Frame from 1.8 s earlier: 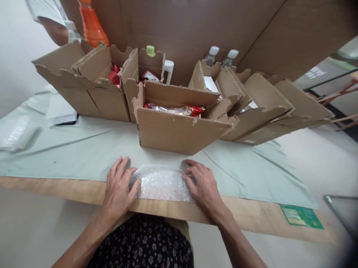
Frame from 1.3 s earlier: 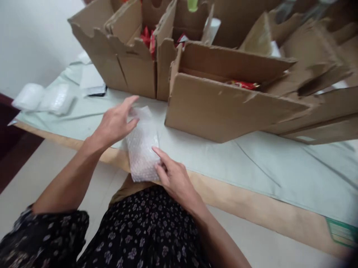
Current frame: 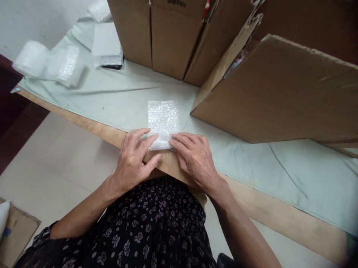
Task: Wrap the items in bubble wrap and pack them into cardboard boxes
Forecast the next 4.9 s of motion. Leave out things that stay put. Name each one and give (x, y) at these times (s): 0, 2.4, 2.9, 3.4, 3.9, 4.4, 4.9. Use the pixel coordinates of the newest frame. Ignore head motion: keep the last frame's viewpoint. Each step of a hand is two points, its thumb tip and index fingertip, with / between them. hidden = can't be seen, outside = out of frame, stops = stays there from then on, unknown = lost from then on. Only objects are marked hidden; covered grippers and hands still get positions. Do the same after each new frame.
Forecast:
bubble wrap sheet: (162, 127) outside (327, 122) outside (344, 148) outside (315, 168)
cardboard box with rice cracker packet: (280, 86) (343, 86) (338, 84) outside (297, 116) outside (315, 141)
left hand: (157, 149)/(158, 135) (241, 112)/(269, 112) (246, 117)/(265, 115) (242, 110)/outside (213, 145)/(204, 118) (223, 145)/(223, 112) (215, 145)/(208, 111)

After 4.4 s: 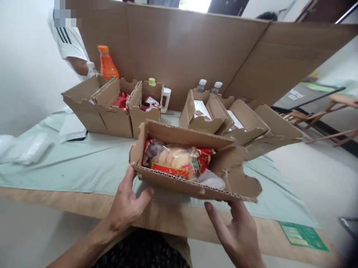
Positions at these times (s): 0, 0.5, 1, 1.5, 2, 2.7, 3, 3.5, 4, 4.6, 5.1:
bubble wrap sheet: (210, 180) (203, 175) hidden hidden hidden hidden hidden hidden hidden hidden hidden
cardboard box with rice cracker packet: (187, 165) (184, 162) (193, 151) (182, 137) (176, 120) (177, 101) stops
cardboard box with maroon and white pouch: (147, 106) (147, 106) (147, 106) (147, 106) (147, 106) (147, 106) (147, 106) (139, 126) (180, 174) (189, 140) (189, 140)
left hand: (150, 177)/(144, 157) (154, 178)/(143, 156) (180, 196)/(175, 162) (166, 165)/(164, 146) (164, 151)/(156, 136) (166, 155)/(162, 134) (166, 155)/(165, 140) (113, 169)/(113, 164) (132, 192)/(126, 169) (139, 176)/(138, 158) (33, 146)/(29, 143)
right hand: (205, 195)/(210, 191) (207, 182)/(207, 171) (205, 182)/(206, 174) (191, 161)/(193, 164) (180, 164)/(176, 157) (204, 123)/(203, 121) (175, 118)/(172, 104) (160, 142)/(155, 149) (221, 210)/(223, 186) (200, 180)/(202, 171) unknown

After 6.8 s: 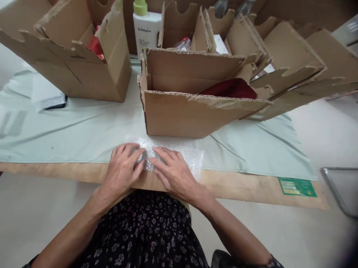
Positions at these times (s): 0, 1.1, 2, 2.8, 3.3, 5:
bubble wrap sheet: (165, 158) (137, 171) (113, 142) (116, 145) (120, 147) hidden
left hand: (141, 158)/(144, 150) (109, 135)/(109, 132) (120, 164)/(118, 149) (116, 162)/(117, 153) (118, 157)/(119, 147) (155, 118)/(164, 105)
right hand: (161, 166)/(154, 159) (166, 184)/(164, 164) (149, 171)/(141, 161) (137, 168)/(132, 162) (139, 160)/(133, 153) unknown

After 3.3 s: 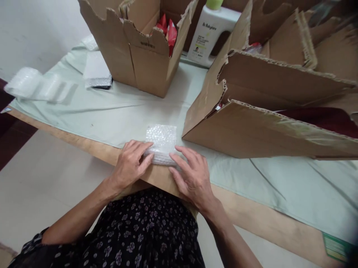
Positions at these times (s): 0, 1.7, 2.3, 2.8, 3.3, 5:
cardboard box with maroon and white pouch: (271, 112) (286, 118) (277, 120) (273, 118) (279, 111) (220, 137)
bubble wrap sheet: (161, 146) hidden hidden (246, 132) (267, 126) (210, 152)
left hand: (151, 154)/(153, 144) (218, 130)/(243, 121) (208, 134)/(228, 129) (213, 133)/(228, 130) (207, 128)/(237, 115) (163, 160)/(149, 138)

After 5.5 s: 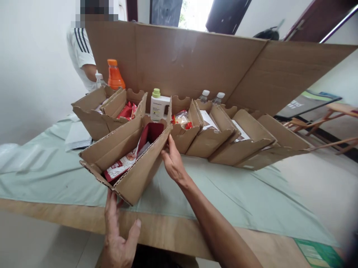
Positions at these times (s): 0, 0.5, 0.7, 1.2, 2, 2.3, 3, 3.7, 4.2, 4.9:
cardboard box with maroon and white pouch: (131, 158) (136, 155) (140, 151) (154, 126) (153, 116) stops
bubble wrap sheet: (144, 150) (149, 153) (153, 149) (163, 121) hidden hidden hidden hidden hidden hidden
cardboard box with red snack bags: (126, 110) (126, 110) (126, 110) (126, 110) (121, 117) (109, 136) (165, 168) (186, 153) stops
long bubble wrap sheet: (78, 136) (78, 136) (78, 136) (78, 136) (78, 136) (78, 136) (78, 136) (78, 136) (77, 133) (98, 213)
left hand: (134, 215)/(110, 194) (138, 210)/(122, 189) (140, 204)/(128, 182) (156, 163)/(150, 143) (114, 174)/(116, 166) (88, 173)/(71, 164) (134, 187)/(128, 170) (87, 158)/(90, 151) (67, 132)/(68, 135) (104, 237)/(102, 238)
right hand: (162, 151)/(164, 130) (161, 149)/(160, 133) (163, 149)/(161, 135) (165, 157)/(161, 151) (126, 126)/(123, 116) (128, 149)/(121, 151) (185, 192)/(187, 188) (199, 186)/(201, 181) (199, 185)/(201, 182) (171, 229)/(172, 191)

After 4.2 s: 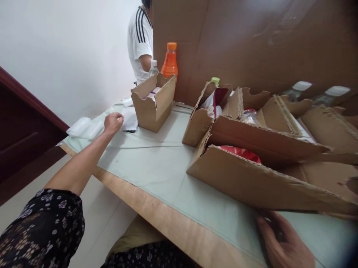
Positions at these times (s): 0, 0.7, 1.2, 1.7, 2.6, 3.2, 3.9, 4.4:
long bubble wrap sheet: (129, 119) (156, 217) (199, 258) (220, 222) (215, 218) (176, 214) (169, 186) (167, 181)
left hand: (122, 117)/(122, 120) (165, 249)/(157, 242) (139, 183)/(133, 178) (177, 193)/(180, 173) (168, 190)/(162, 176) (157, 157)/(159, 138) (154, 205)/(159, 190) (156, 208)/(157, 186)
right hand: (257, 216)/(259, 211) (224, 264)/(234, 218) outside (272, 240)/(264, 224) (288, 249)/(284, 234) outside/(200, 232) (201, 226)/(196, 196) (184, 218)/(170, 211)

